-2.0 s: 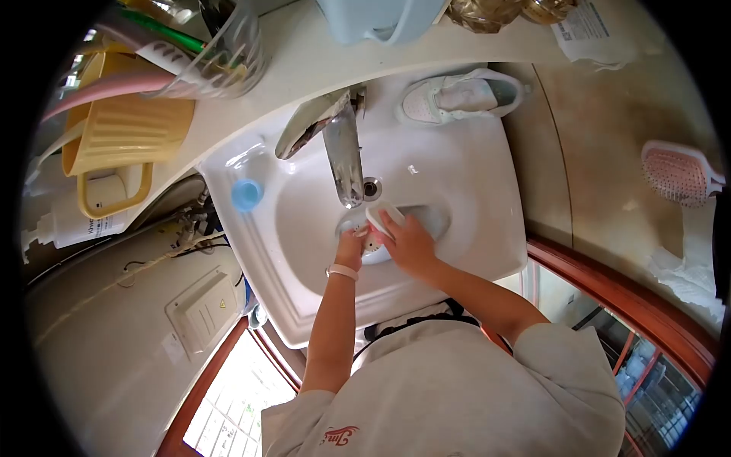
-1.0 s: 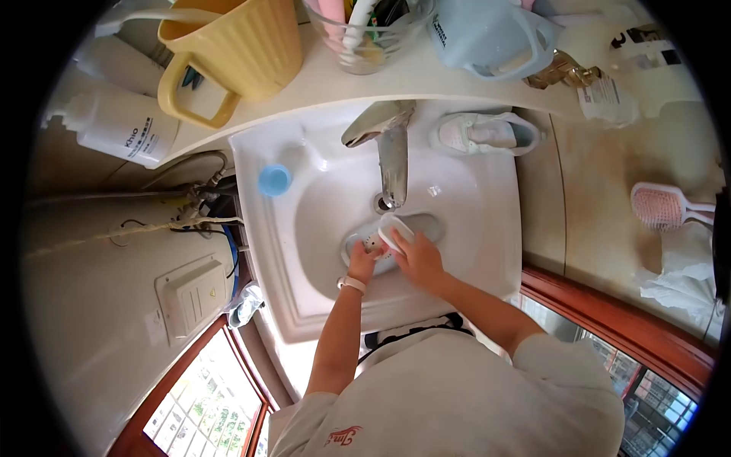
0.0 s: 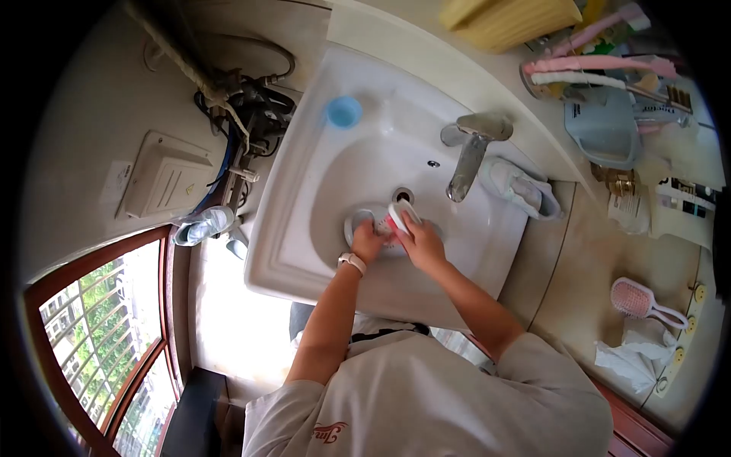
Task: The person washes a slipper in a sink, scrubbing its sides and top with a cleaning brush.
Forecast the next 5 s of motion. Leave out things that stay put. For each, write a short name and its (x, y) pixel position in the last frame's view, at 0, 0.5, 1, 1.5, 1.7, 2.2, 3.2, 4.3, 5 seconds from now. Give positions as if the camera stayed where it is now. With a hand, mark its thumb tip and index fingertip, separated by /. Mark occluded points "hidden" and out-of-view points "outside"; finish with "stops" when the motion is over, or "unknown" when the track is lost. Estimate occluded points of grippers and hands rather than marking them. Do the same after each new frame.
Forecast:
gray slipper with cartoon decoration: (392, 233) (390, 228) (392, 230) (394, 228) (394, 226) (417, 240) (389, 256) (369, 249) (384, 245)
white scrub brush with red bristles: (401, 219) (398, 229) (391, 215) (380, 215) (389, 248) (433, 249) (425, 260) (429, 252) (421, 253)
left hand: (387, 236)/(377, 227) (385, 229)/(378, 222) (377, 223)/(383, 221) (368, 217)/(379, 216) (367, 219)/(379, 219) (411, 251)/(410, 258) (414, 241)/(402, 235) (390, 257)/(384, 258) (403, 256)/(389, 261)
right hand: (400, 234)/(402, 212) (391, 246)/(398, 221) (383, 228)/(392, 204) (374, 233)/(380, 206) (385, 268)/(388, 241) (432, 246)/(441, 232) (429, 259)/(434, 247) (430, 256)/(441, 240) (428, 251)/(432, 242)

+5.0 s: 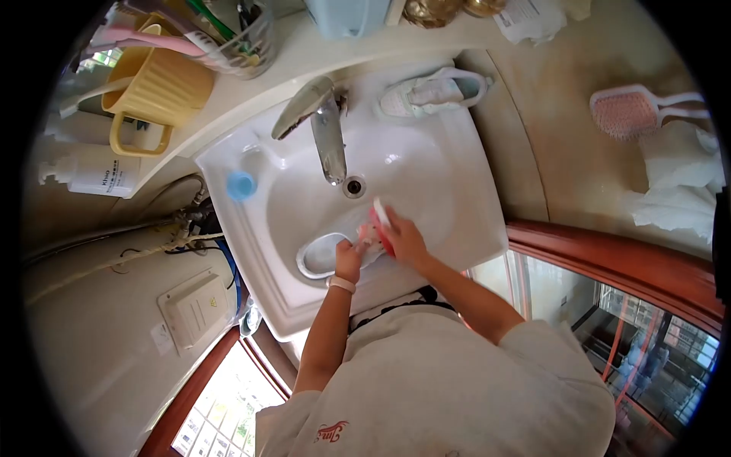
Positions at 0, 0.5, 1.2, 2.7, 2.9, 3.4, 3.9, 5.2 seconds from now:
white scrub brush with red bristles: (383, 226) (394, 231) (404, 200) (357, 226) (394, 197) (347, 206) (373, 200) (364, 210)
right hand: (383, 222)/(389, 208) (395, 232)/(401, 209) (406, 193)/(410, 175) (367, 238)/(359, 216) (387, 216)/(385, 192) (360, 223)/(350, 202) (380, 218)/(359, 203) (377, 220)/(353, 212)

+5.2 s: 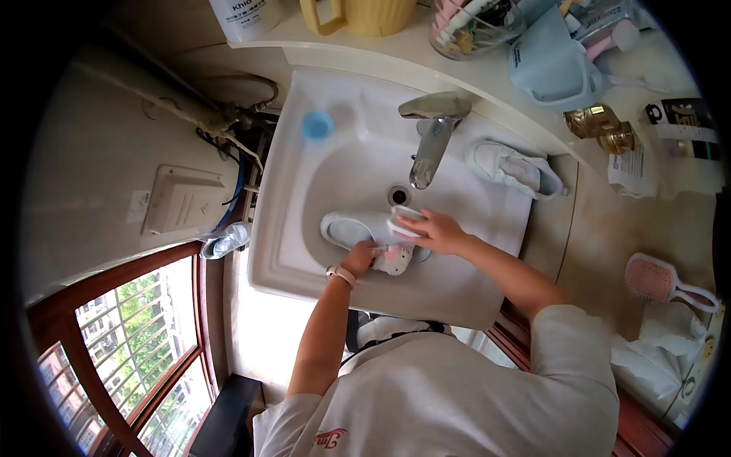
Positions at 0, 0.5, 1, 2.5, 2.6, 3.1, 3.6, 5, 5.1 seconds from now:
gray slipper with cartoon decoration: (373, 238) (386, 229) (384, 239) (397, 241) (397, 239) (397, 243) (408, 241) stops
white scrub brush with red bristles: (407, 223) (429, 238) (434, 236) (425, 251) (438, 244) (431, 255) (393, 251) (451, 253) (433, 256)
left hand: (385, 248)/(383, 253) (390, 244)/(389, 226) (393, 246)/(380, 224) (386, 245)/(388, 220) (384, 240)/(386, 218) (379, 254)/(381, 231) (380, 250)/(384, 225) stops
right hand: (411, 239)/(397, 218) (423, 236)/(415, 220) (430, 262)/(436, 227) (425, 245)/(441, 235) (417, 244)/(433, 233) (409, 258)/(429, 243) (395, 258)/(416, 239) (438, 248)/(457, 240) (425, 253)/(446, 245)

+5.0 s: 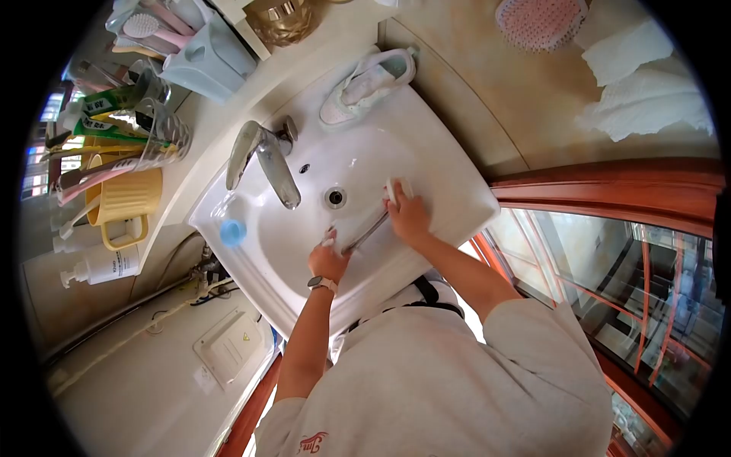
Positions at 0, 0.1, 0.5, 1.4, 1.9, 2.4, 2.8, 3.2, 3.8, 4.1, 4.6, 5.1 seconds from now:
gray slipper with cartoon decoration: (361, 224) (359, 225) (358, 214) (350, 232) (348, 234) (355, 242) (363, 241) (349, 238) (349, 247) (356, 244) (347, 262) (318, 267)
white scrub brush with red bristles: (395, 198) (384, 216) (403, 194) (375, 217) (365, 258) (391, 261) (404, 221) (383, 240) (388, 234) (391, 226) (391, 232) (321, 301)
left hand: (349, 248)/(333, 231) (348, 247)/(332, 230) (358, 249)/(338, 234) (366, 233)/(358, 228) (371, 249)/(368, 238) (387, 253)/(384, 239) (387, 241)/(382, 232) (385, 243)/(377, 239) (385, 248)/(380, 238) (383, 246)/(376, 233) (358, 279)/(348, 257) (331, 308)/(321, 302)
right hand: (381, 207)/(390, 184) (375, 221)/(386, 197) (409, 192)/(400, 187) (376, 235)/(378, 195) (371, 274)/(366, 236) (394, 262)/(402, 227) (393, 236)/(402, 204) (388, 246)/(393, 214) (388, 240)/(396, 203) (389, 238)/(394, 203) (386, 229)/(384, 202) (337, 312)/(314, 286)

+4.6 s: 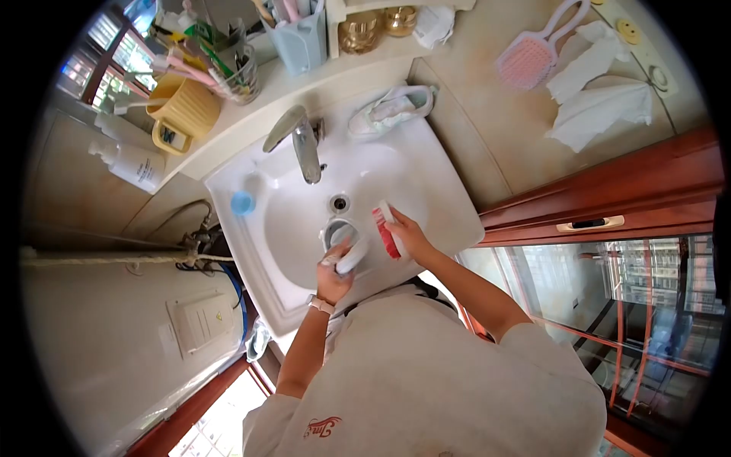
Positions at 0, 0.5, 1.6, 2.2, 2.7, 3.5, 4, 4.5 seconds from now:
gray slipper with cartoon decoration: (346, 244) (318, 246) (336, 234) (337, 215) (355, 212) (355, 230) (332, 230) (349, 237)
white scrub brush with red bristles: (388, 230) (316, 269) (344, 239) (407, 220) (397, 208) (389, 215) (380, 212) (366, 235)
left hand: (351, 263)/(349, 239) (320, 287)/(311, 280) (338, 263)/(327, 252) (326, 248)/(316, 234) (341, 238)/(332, 225) (365, 227)/(359, 214) (350, 221)/(339, 201) (355, 241)/(350, 220)
right hand: (386, 224)/(387, 204) (328, 284)/(313, 253) (342, 246)/(346, 218) (403, 213)/(411, 199) (395, 204)/(400, 192) (389, 212)/(396, 198) (377, 209)/(385, 192) (362, 230)/(369, 217)

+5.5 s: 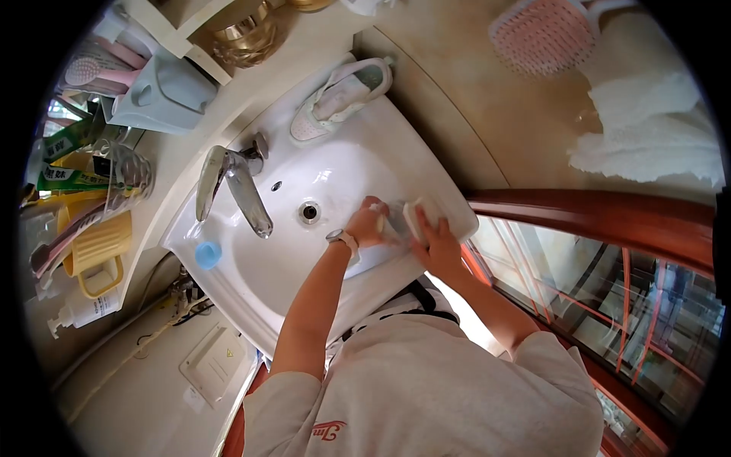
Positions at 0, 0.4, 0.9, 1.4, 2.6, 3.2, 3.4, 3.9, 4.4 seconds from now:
gray slipper with cartoon decoration: (386, 236) (394, 236) (336, 233) (296, 234) (315, 302) (318, 304) (317, 304) (319, 302) (309, 305)
white scrub brush with red bristles: (420, 223) (422, 224) (377, 220) (355, 260) (315, 311) (321, 291) (320, 290) (325, 297) (313, 301)
left hand: (394, 244)/(386, 214) (393, 245)/(385, 218) (344, 240)/(322, 237) (301, 296)/(286, 271) (316, 303)/(310, 293) (314, 307)/(300, 297) (319, 310)/(309, 299) (324, 306)/(316, 297) (316, 305)/(301, 296)
right hand: (418, 234)/(427, 200) (418, 239)/(432, 207) (380, 225)/(373, 189) (352, 264)/(344, 239) (325, 323)/(304, 295) (318, 308)/(308, 274) (319, 305)/(310, 272) (326, 307)/(319, 273) (317, 305)/(304, 271)

